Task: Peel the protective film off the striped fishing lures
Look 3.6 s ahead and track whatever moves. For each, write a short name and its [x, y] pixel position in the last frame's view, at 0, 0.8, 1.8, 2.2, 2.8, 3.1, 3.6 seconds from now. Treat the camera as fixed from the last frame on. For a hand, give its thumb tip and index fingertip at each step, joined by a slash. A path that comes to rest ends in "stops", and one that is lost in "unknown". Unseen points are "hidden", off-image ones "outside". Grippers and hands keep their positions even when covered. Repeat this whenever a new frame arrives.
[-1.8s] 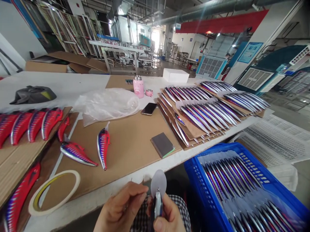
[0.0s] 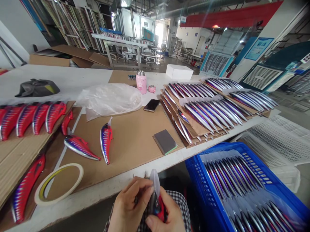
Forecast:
left hand: [151, 190]/[152, 189] [151, 191]/[155, 188] [153, 191]/[152, 190] [151, 192]/[153, 189] [151, 191]/[153, 194] [151, 190]/[152, 199] [151, 189]/[149, 197]
right hand: [147, 221]/[149, 185] [154, 218]/[153, 184] [156, 218]/[156, 186] [158, 219]/[157, 185] [156, 219]/[155, 185] stops

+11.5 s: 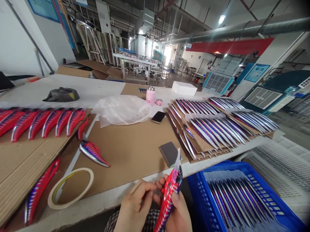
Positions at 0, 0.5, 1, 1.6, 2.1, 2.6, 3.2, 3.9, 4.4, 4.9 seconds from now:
red and purple striped fishing lure: [169, 197] [174, 198] [164, 199] [155, 205] [155, 209] [154, 214] [152, 220] [153, 220] [155, 219] [157, 217]
left hand: [151, 192]/[156, 194] [156, 198]/[160, 202] [153, 196]/[150, 188] [150, 187]/[147, 189] [149, 195]/[150, 190] [147, 197]/[144, 195] [145, 201]/[150, 202] [150, 202]/[144, 206] [151, 202]/[153, 201] [147, 202]/[153, 198]
right hand: [174, 191]/[167, 179] [180, 189]/[172, 180] [154, 211]/[163, 188] [150, 216]/[158, 193] [148, 221]/[151, 195] unknown

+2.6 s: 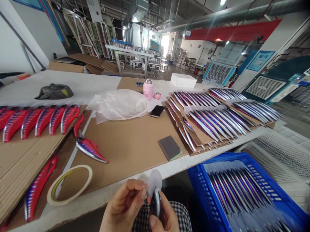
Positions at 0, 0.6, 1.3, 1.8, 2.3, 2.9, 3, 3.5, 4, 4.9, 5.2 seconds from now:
red and purple striped fishing lure: [154, 206] [152, 211] [154, 212] [156, 210] [157, 209] [157, 208] [157, 208] [157, 208] [157, 210] stops
left hand: [145, 191]/[142, 190] [144, 195]/[148, 196] [149, 197]/[143, 200] [150, 196]/[152, 194] [146, 196]/[153, 192] [151, 194]/[152, 189] [151, 195]/[152, 190] [150, 191]/[148, 191] [149, 193]/[148, 191] [150, 195]/[149, 195] [149, 193]/[152, 198]

